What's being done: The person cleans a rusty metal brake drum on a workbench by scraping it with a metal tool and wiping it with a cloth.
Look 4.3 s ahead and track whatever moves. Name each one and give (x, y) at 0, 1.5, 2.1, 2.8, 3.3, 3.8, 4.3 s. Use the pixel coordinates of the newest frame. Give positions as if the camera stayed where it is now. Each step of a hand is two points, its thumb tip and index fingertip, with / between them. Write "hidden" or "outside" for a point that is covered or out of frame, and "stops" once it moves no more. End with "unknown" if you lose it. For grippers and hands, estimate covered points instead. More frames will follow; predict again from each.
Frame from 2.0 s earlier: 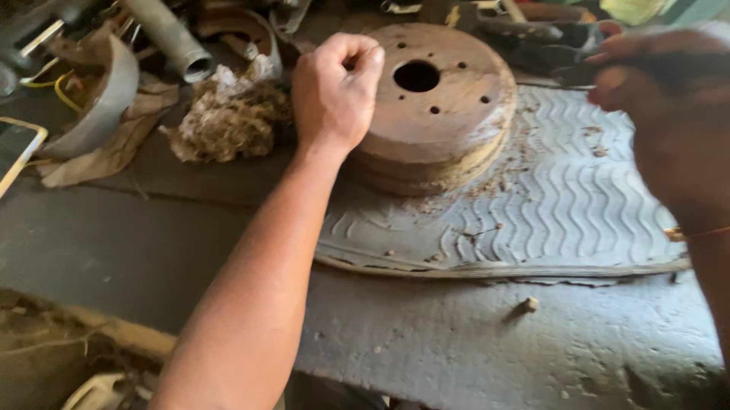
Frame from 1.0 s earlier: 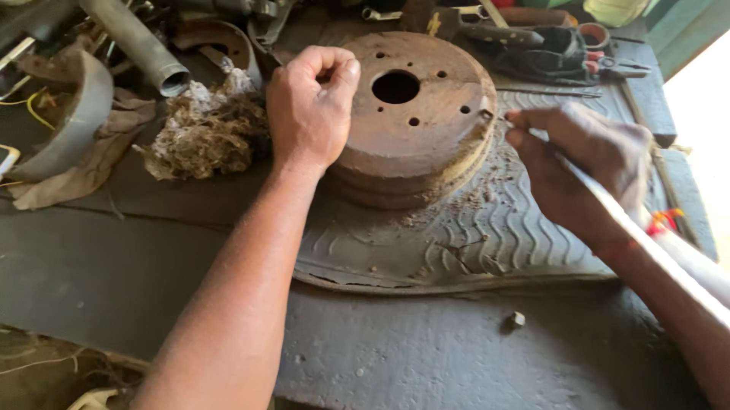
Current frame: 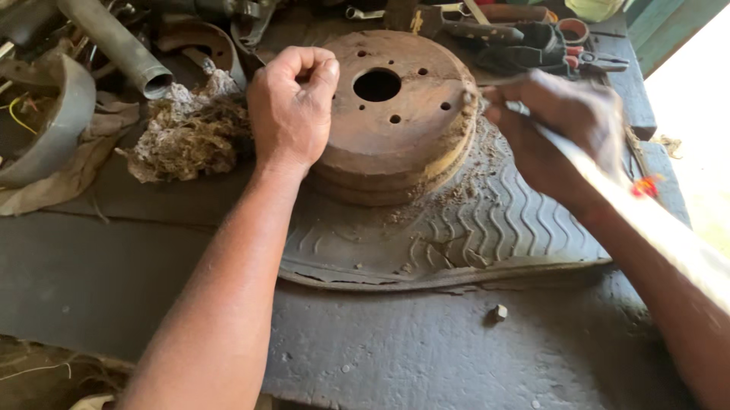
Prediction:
flat metal hacksaw blade: (599, 182) (534, 119) (583, 163) (600, 267) (539, 141) (611, 112) (580, 80)
left hand: (335, 60)/(332, 63) (339, 64)/(335, 66) (338, 63)/(334, 65) (335, 60)/(330, 63) (331, 61)/(328, 64) (334, 62)/(332, 66) (329, 60)/(322, 79)
right hand: (490, 109)/(498, 100) (500, 119)/(503, 117) (492, 110)/(499, 101) (493, 113)/(502, 111) (489, 130)/(502, 130) (505, 111)/(515, 102) (515, 91)/(531, 79)

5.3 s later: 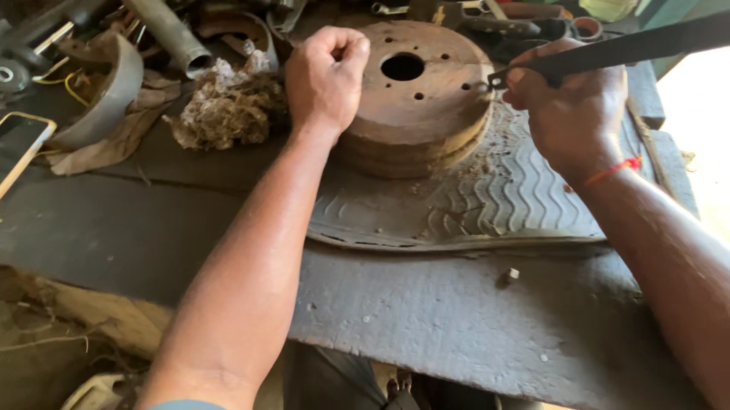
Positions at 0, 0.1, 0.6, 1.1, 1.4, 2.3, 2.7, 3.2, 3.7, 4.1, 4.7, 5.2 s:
flat metal hacksaw blade: (616, 51) (601, 84) (616, 53) (598, 104) (609, 103) (601, 81) (610, 68) (597, 109) (599, 101) (577, 89) (600, 76) (588, 118)
right hand: (506, 78)/(511, 65) (488, 99)/(495, 86) (516, 79)/(515, 75) (493, 106)/(502, 103) (511, 114)/(517, 110) (501, 100)/(506, 93) (509, 93)/(513, 91) (492, 121)/(500, 114) (484, 113)/(490, 108) (471, 102)/(474, 100) (509, 89)/(507, 86) (479, 117)/(484, 112)

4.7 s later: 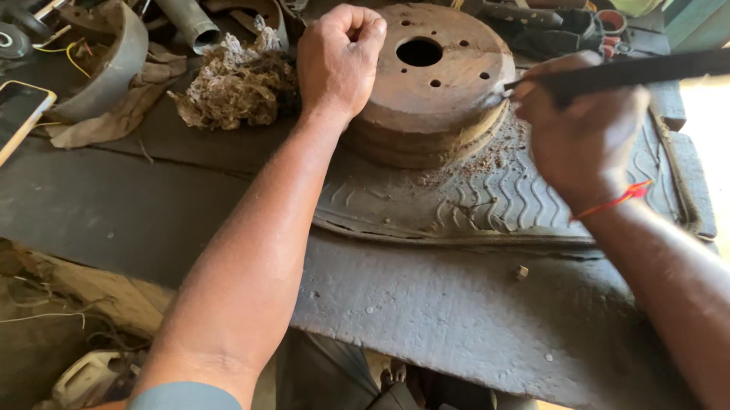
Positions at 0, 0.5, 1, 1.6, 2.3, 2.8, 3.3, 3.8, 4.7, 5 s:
flat metal hacksaw blade: (622, 73) (606, 116) (615, 81) (627, 61) (629, 45) (611, 57) (617, 64) (596, 63) (613, 51) (609, 55)
left hand: (380, 23)/(376, 31) (377, 25)/(373, 34) (383, 23)/(378, 28) (378, 23)/(374, 28) (382, 21)/(377, 27) (379, 17)/(375, 24) (356, 11)/(351, 34) (375, 7)/(378, 27) (354, 13)/(360, 19) (358, 20)/(361, 24)
right hand: (525, 83)/(523, 80) (493, 111)/(498, 106) (494, 107)/(501, 102) (551, 67)/(553, 64) (535, 70)/(531, 72) (515, 91)/(511, 91) (536, 78)/(535, 73) (520, 84)/(520, 79) (519, 78)/(515, 78) (521, 74)/(513, 76)

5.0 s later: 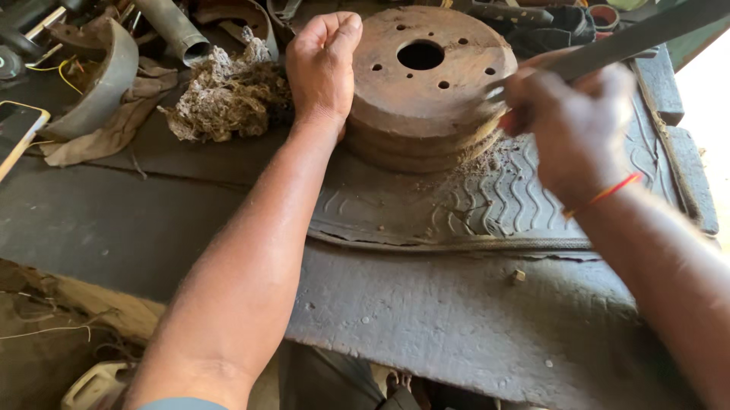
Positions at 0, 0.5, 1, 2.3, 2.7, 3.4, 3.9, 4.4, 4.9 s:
flat metal hacksaw blade: (610, 50) (611, 65) (619, 70) (571, 18) (545, 23) (540, 21) (530, 17) outside (620, 138)
right hand: (520, 72)/(512, 75) (511, 97)/(509, 92) (525, 93)/(522, 91) (510, 49)/(503, 51) (504, 51)/(497, 53) (498, 40)/(490, 45) (495, 40)/(491, 45) (587, 7)/outside (623, 42)/(608, 23)

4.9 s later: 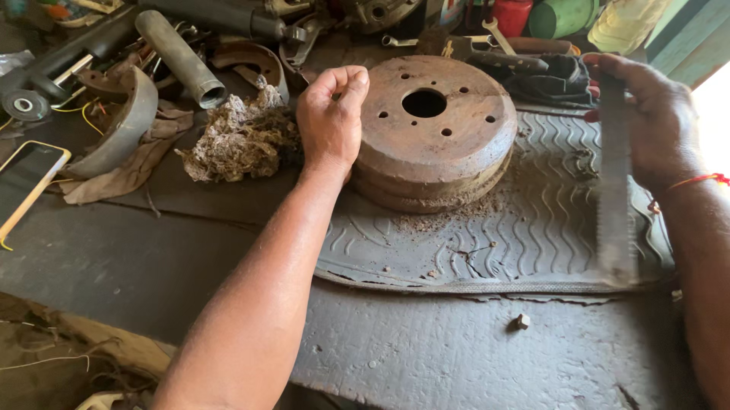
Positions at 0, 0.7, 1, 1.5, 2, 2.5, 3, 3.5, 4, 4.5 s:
flat metal hacksaw blade: (614, 177) (633, 137) (581, 88) (517, 157) (470, 143) (458, 150) (464, 163) (456, 147) stops
right hand: (608, 87)/(594, 69) (608, 79)/(597, 48) (543, 109)/(539, 54) (499, 183)/(491, 154) (481, 151)/(470, 142) (473, 154)/(471, 144) (476, 161)/(464, 151) (476, 152)/(471, 144) (469, 159)/(465, 146) (476, 159)/(471, 146)

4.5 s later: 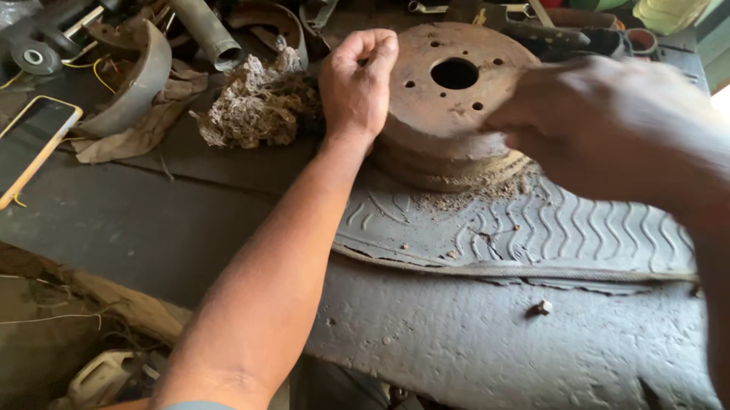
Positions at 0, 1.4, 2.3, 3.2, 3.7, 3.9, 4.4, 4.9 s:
flat metal hacksaw blade: (485, 131) (456, 124) (487, 112) (475, 110) (475, 114) (460, 112) (477, 123) (464, 120)
right hand: (510, 140)/(505, 126) (485, 133)/(471, 121) (507, 117)/(500, 106) (491, 111)/(487, 102) (506, 119)/(499, 114) (486, 112)/(481, 109) (492, 116)/(482, 110) (491, 123)/(482, 116)

